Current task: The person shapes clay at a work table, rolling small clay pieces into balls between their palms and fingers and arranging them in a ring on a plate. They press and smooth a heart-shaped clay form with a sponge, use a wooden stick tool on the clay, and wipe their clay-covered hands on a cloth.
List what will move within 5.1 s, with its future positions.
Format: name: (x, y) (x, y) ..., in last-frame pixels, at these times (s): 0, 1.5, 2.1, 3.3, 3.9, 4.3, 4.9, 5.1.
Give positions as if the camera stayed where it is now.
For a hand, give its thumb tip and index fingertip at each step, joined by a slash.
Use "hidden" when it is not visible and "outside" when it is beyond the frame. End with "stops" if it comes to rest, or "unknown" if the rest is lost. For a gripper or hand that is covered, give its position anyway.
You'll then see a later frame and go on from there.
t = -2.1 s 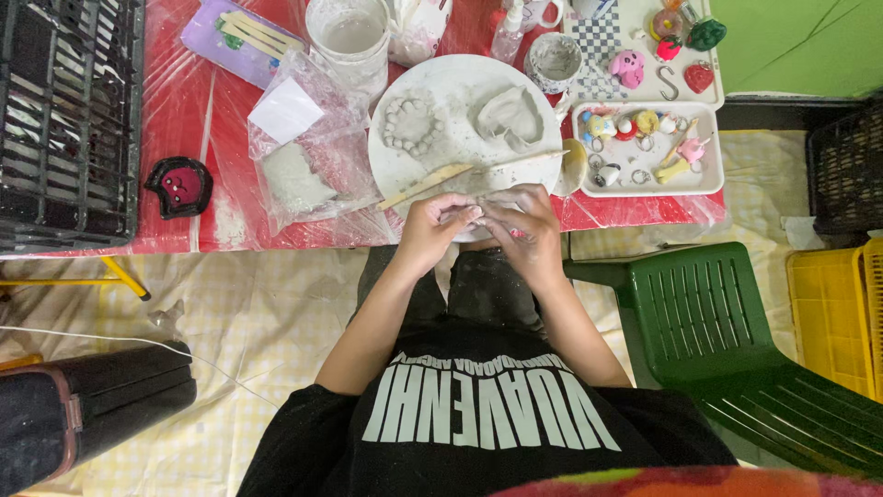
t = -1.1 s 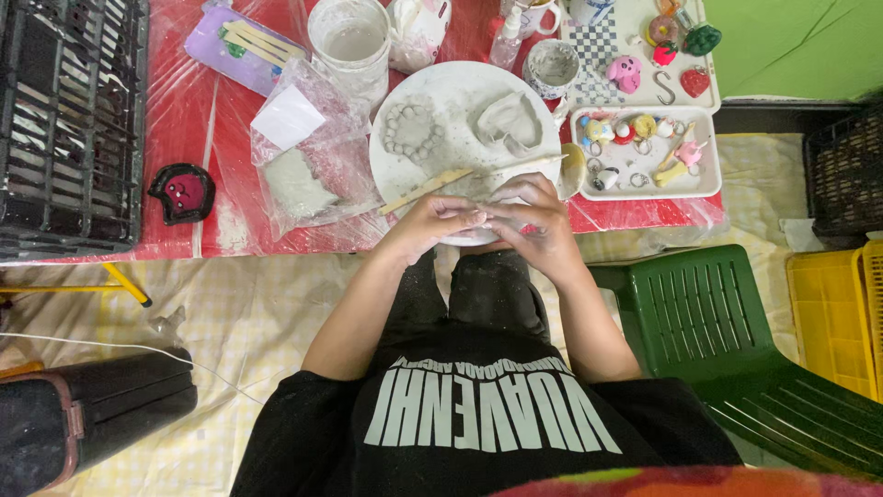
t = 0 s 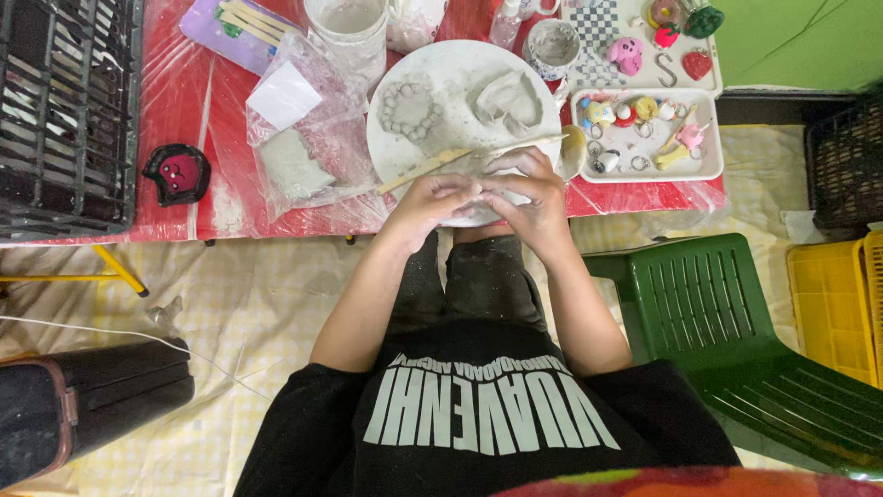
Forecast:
small clay ball: (477, 189) (493, 188) (522, 201) (440, 147) (425, 155) (423, 159) hidden hidden
clay dish with beaded rim: (408, 109) (408, 109) (409, 137) (434, 168) (440, 177) stops
left hand: (471, 187)/(479, 192) (442, 186)/(446, 175) (425, 176)/(415, 152) (413, 153)/(410, 131) (406, 156)/(409, 140) (403, 163)/(410, 143) (412, 173)/(415, 152) (413, 176)/(417, 155)
right hand: (482, 200)/(480, 176) (498, 200)/(492, 176) (523, 203)/(525, 186) (449, 150)/(440, 132) (450, 152)/(432, 145) (456, 177)/(452, 145) (453, 212)/(457, 179) (455, 212)/(461, 179)

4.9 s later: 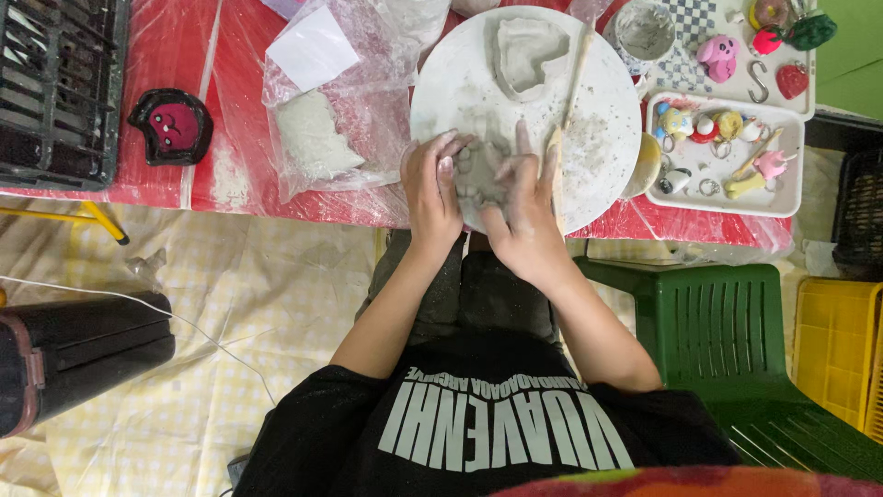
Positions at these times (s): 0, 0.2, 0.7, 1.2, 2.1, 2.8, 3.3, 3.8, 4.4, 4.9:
round yellow sponge: (646, 166) (646, 166) (646, 166) (646, 166) (638, 161) (598, 179) (522, 144) outside (529, 176) (516, 176)
left hand: (446, 159)/(452, 134) (446, 163)/(453, 138) (454, 166)/(456, 141) (490, 222)/(475, 157) (458, 185)/(467, 175) (512, 179)/(515, 153) (468, 146)/(476, 130) (476, 148)/(461, 96) (520, 229)/(503, 126) (518, 227)/(494, 128)
right hand: (486, 209)/(497, 173) (488, 209)/(500, 174) (510, 188)/(517, 156) (552, 224)/(561, 190) (625, 173)/(651, 161) (611, 174)/(632, 152) (531, 164)/(533, 116) (546, 13)/outside (532, 200)/(517, 176) (529, 199)/(529, 178)

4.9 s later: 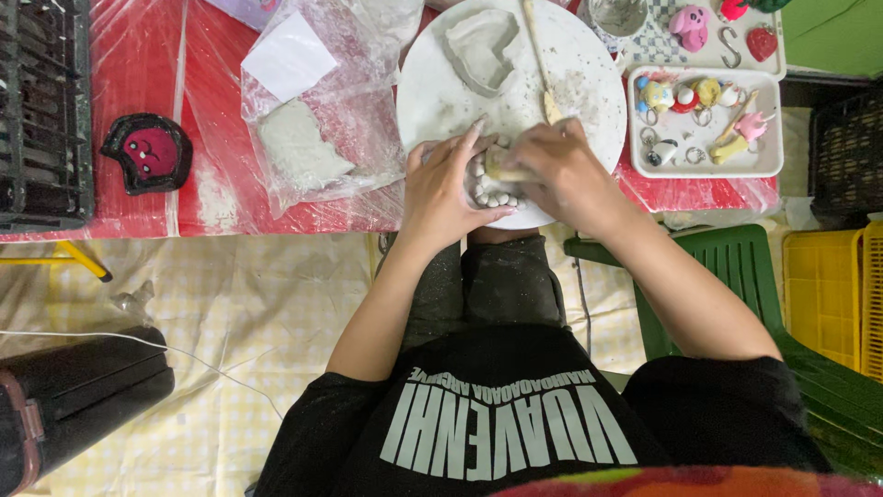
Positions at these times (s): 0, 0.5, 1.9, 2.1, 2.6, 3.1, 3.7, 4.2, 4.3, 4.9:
round yellow sponge: (508, 166) (529, 190) (530, 190) (522, 189) (503, 159) (514, 183) (514, 177) (491, 126) (489, 121) (513, 118)
left hand: (512, 217)/(477, 120) (509, 220)/(483, 123) (516, 219)/(488, 124) (514, 219)/(486, 125) (519, 215)/(459, 118) (518, 211)/(448, 153) (520, 211)/(458, 149) (515, 210)/(430, 139) (514, 211)/(431, 138) (512, 214)/(464, 135)
right hand: (520, 187)/(518, 166) (532, 192)/(521, 176) (545, 195)/(534, 189) (528, 180)/(519, 180) (507, 178)/(503, 161) (506, 188)/(507, 171) (518, 180)/(524, 162) (501, 133)/(483, 120) (497, 131)/(481, 117) (509, 133)/(508, 105)

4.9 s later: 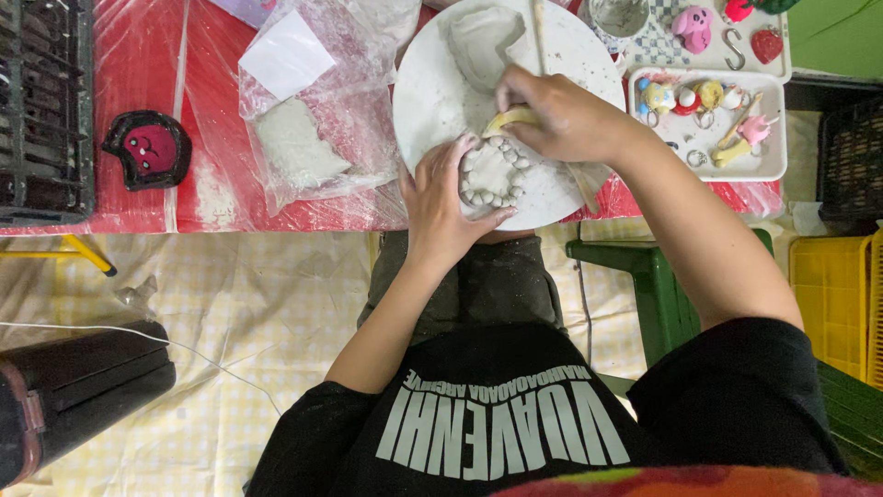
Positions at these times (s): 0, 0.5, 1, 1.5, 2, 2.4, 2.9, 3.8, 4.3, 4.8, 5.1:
round yellow sponge: (512, 119) (524, 163) (550, 126) (544, 130) (536, 180) (536, 204) (579, 197) (559, 203) (537, 235) (545, 214) (557, 204)
clay dish with beaded rim: (493, 173) (493, 173) (493, 173) (493, 173) (501, 174) (505, 176) (515, 176) (533, 176) (530, 175) (530, 173) (560, 161)
left hand: (512, 215)/(463, 135) (513, 219)/(474, 113) (506, 220)/(503, 98) (510, 221)/(495, 98) (514, 218)/(503, 108) (514, 221)/(503, 114) (523, 237)/(503, 120) (533, 227)/(518, 130) (522, 236)/(523, 128) (517, 225)/(520, 118) (549, 233)/(548, 132)
right hand: (509, 133)/(508, 105) (529, 167)/(530, 159) (550, 136)/(558, 114) (536, 150)/(546, 121) (547, 194)/(556, 180) (547, 215)/(559, 212) (564, 209)/(587, 206) (553, 227)/(570, 224) (545, 239)/(562, 250) (554, 241)/(552, 229) (566, 239)/(566, 231)

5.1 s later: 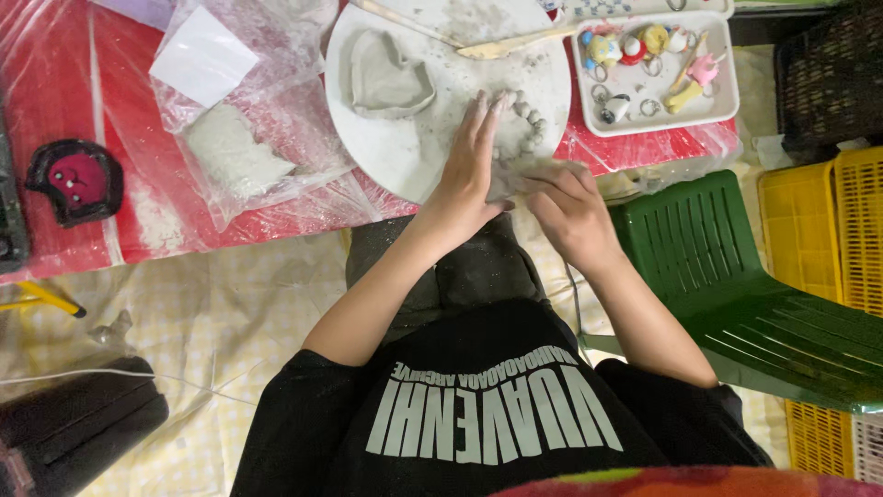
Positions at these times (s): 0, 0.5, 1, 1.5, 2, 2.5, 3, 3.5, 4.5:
round yellow sponge: (519, 174) (541, 185) (511, 165) (532, 174) (488, 167) (528, 161) (522, 163) (566, 155) (582, 152)
clay dish with beaded rim: (515, 130) (519, 130) (517, 127) (517, 127) (510, 123) (522, 100) (522, 100) (522, 100) (516, 114)
left hand: (517, 205)/(498, 101) (524, 196)/(506, 105) (511, 188)/(494, 98) (517, 192)/(508, 107) (514, 233)/(481, 96) (443, 145)/(454, 83) (452, 149)/(458, 86) (455, 151)/(459, 90) (450, 145)/(453, 90)
right hand: (533, 209)/(531, 201) (537, 195)/(539, 199) (528, 196)/(520, 181) (559, 193)/(554, 180) (501, 210)/(498, 195) (528, 179)/(521, 157) (537, 186)/(528, 165) (555, 179)/(552, 171) (575, 162)/(587, 181)

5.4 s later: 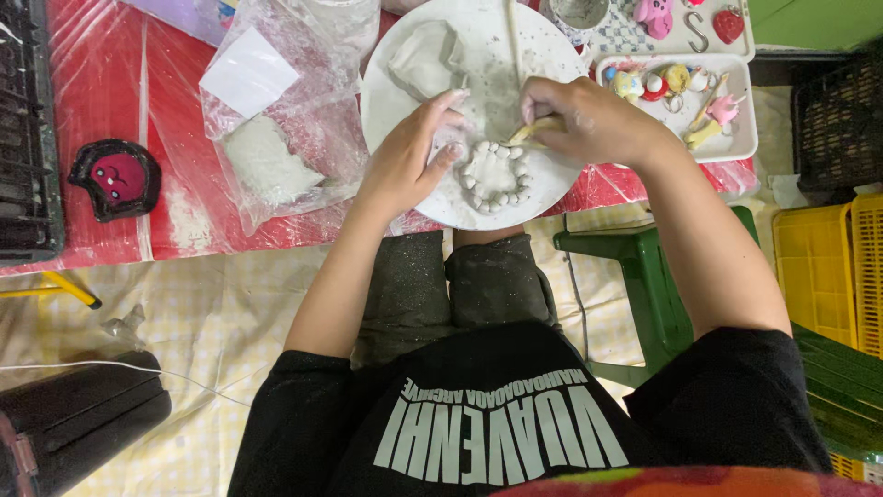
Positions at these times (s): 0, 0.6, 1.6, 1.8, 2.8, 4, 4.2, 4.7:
round yellow sponge: (531, 131) (514, 156) (537, 131) (538, 154) (531, 169) (551, 143) (496, 133) (507, 135)
clay dish with beaded rim: (495, 175) (492, 176) (492, 176) (492, 176) (495, 183) (472, 176) stops
left hand: (463, 146)/(454, 88) (479, 167)/(478, 94) (466, 170)/(474, 101) (478, 167)/(488, 105) (509, 187)/(517, 101) (482, 216)/(454, 128) (480, 215)/(447, 123) (482, 208)/(449, 124)
right hand: (525, 134)/(525, 113) (524, 166)/(520, 160) (541, 143)/(552, 127) (539, 169)/(552, 157) (546, 195)/(546, 188) (571, 157)/(586, 159) (514, 144)/(524, 137) (516, 133)/(525, 122)

